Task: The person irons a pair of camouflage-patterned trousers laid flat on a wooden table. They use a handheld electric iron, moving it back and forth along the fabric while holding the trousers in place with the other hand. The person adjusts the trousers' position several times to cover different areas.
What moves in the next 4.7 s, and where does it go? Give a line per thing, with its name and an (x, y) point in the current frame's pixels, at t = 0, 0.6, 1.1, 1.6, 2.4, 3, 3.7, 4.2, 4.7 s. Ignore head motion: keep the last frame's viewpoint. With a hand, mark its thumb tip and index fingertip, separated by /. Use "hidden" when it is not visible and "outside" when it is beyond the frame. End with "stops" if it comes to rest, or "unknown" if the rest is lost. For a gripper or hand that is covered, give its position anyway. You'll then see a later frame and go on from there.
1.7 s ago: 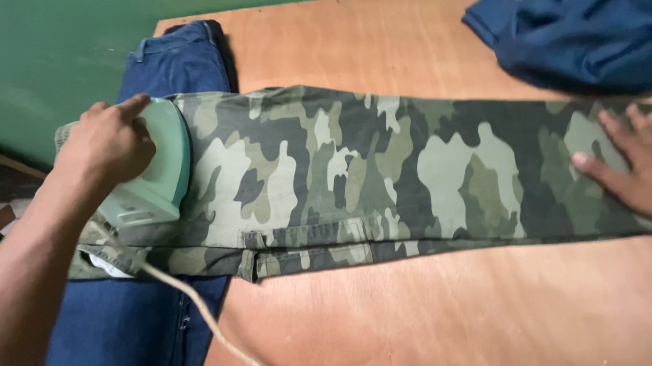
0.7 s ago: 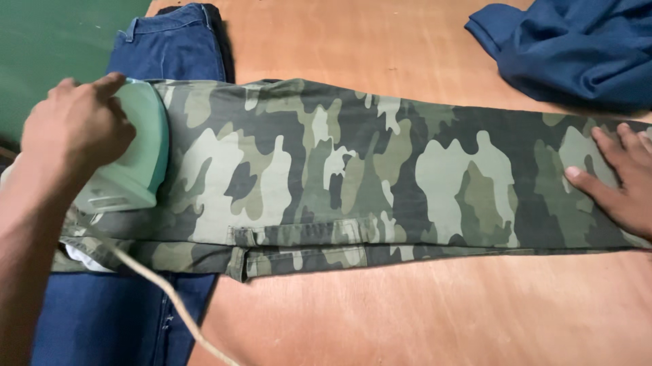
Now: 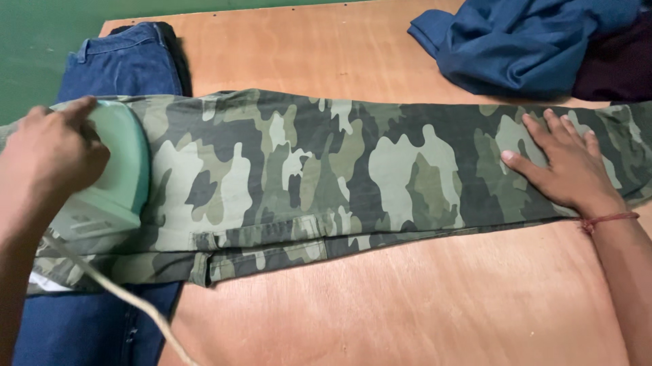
white and teal electric iron: (97, 173) (214, 175) (237, 178) (253, 172) (321, 173) (340, 174) (383, 172) (402, 169) (421, 166)
left hand: (86, 129)/(90, 100) (190, 109)/(168, 80) (151, 156)/(114, 129) (148, 156)/(110, 129) (174, 165)/(128, 130) (178, 169)/(133, 132) (180, 164)/(137, 130) (177, 165)/(135, 130) (176, 169)/(134, 133)
right hand: (506, 160)/(528, 118) (505, 162)/(527, 119) (356, 128)/(374, 101) (216, 153)/(222, 106) (291, 141)/(278, 104) (326, 145)/(306, 106) (379, 143)/(361, 100) (400, 139)/(386, 94) (422, 135)/(410, 90)

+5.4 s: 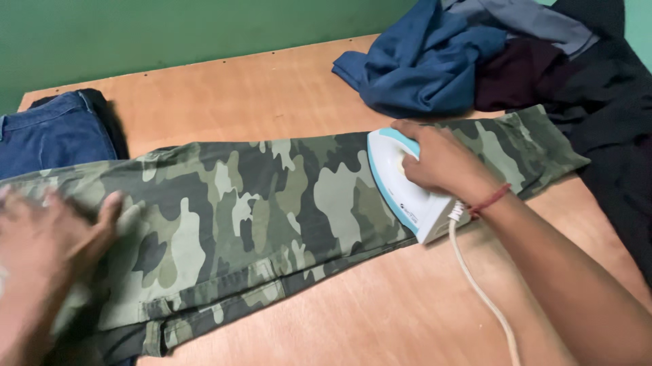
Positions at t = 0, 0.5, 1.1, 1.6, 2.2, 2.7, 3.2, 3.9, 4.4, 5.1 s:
white and teal electric iron: (413, 183) (425, 165) (464, 157) (490, 151) (527, 160) (521, 136) (514, 158) (484, 176) (363, 179) (388, 172)
left hand: (125, 201)/(67, 201) (255, 221)/(222, 176) (256, 221)/(222, 176) (257, 220)/(224, 176) (259, 220)/(227, 175) (258, 217)/(225, 175) (259, 217)/(227, 174) (258, 218)/(222, 175) (255, 218)/(219, 176) (375, 287)/(359, 223)
right hand: (407, 158)/(392, 120) (421, 143)/(411, 105) (465, 136)/(454, 99) (492, 131)/(480, 95) (531, 142)/(522, 105) (513, 118)/(514, 83) (505, 131)/(501, 101) (472, 155)/(465, 115) (349, 154)/(337, 126) (375, 163)/(371, 134)

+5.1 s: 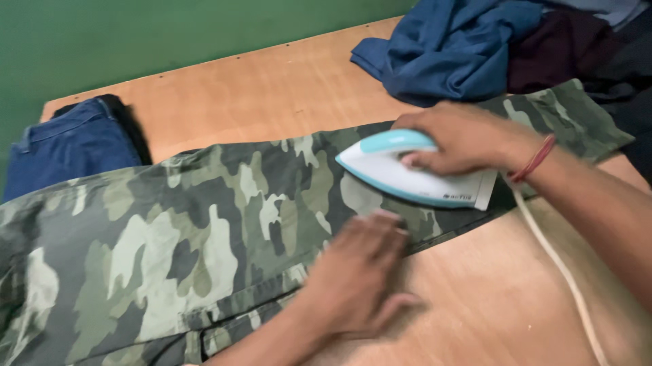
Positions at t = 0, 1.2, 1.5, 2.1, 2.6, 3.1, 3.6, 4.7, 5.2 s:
white and teal electric iron: (420, 173) (320, 188) (330, 199) (309, 216) (301, 191) (346, 171) (301, 174) (264, 164) (381, 158)
left hand: (413, 296)/(391, 228) (512, 287)/(489, 197) (512, 281)/(483, 204) (504, 277)/(487, 203) (503, 263)/(488, 206) (419, 272)/(409, 212) (318, 273)/(315, 218) stops
right hand: (407, 164)/(400, 132) (292, 208)/(308, 174) (306, 220)/(324, 191) (284, 237)/(307, 200) (269, 207)/(295, 176) (314, 184)/(337, 157) (269, 186)/(295, 155) (225, 167)/(254, 142) (347, 160)/(378, 130)

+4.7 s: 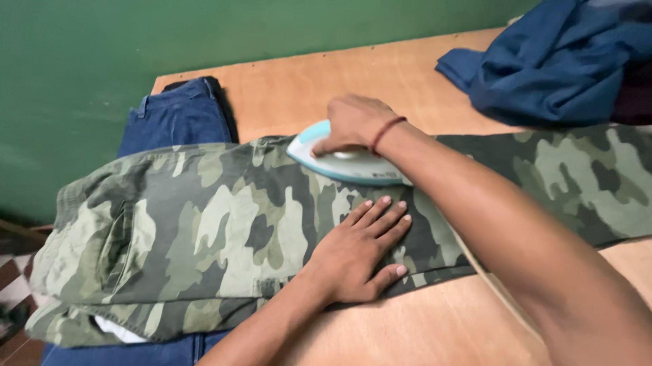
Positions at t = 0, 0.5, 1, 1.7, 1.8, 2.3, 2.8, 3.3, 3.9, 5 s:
white and teal electric iron: (354, 158) (474, 168) (606, 168) (638, 173) (629, 158) (644, 205) outside (607, 174) (574, 185) (581, 214)
right hand: (320, 155)/(347, 135) (440, 165)/(474, 139) (557, 148)/(614, 143) (611, 137)/(643, 123) (609, 126)/(638, 111) (621, 166)/(641, 135) (633, 133)/outside (585, 141)/(599, 118) (553, 142)/(548, 128) (572, 176)/(603, 134)

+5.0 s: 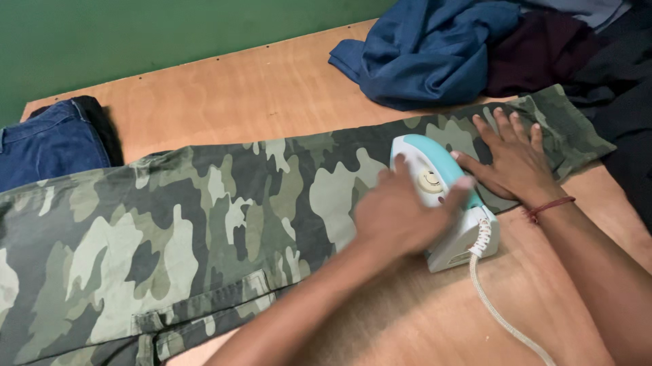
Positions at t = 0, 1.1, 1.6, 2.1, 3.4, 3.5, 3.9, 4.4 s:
white and teal electric iron: (442, 198) (372, 175) (331, 204) (291, 214) (187, 239) (184, 220) (173, 241) (153, 216)
left hand: (458, 186)/(393, 165) (389, 147)/(384, 103) (337, 186)/(337, 131) (296, 193)/(293, 141) (185, 217)/(171, 168) (179, 197)/(162, 153) (170, 218)/(149, 170) (142, 181)/(131, 144)
right hand: (456, 160)/(479, 118) (456, 160)/(478, 118) (460, 159)/(482, 119) (457, 162)/(479, 121) (460, 166)/(481, 131) (459, 165)/(482, 130) (459, 162)/(481, 134) (454, 162)/(474, 132)

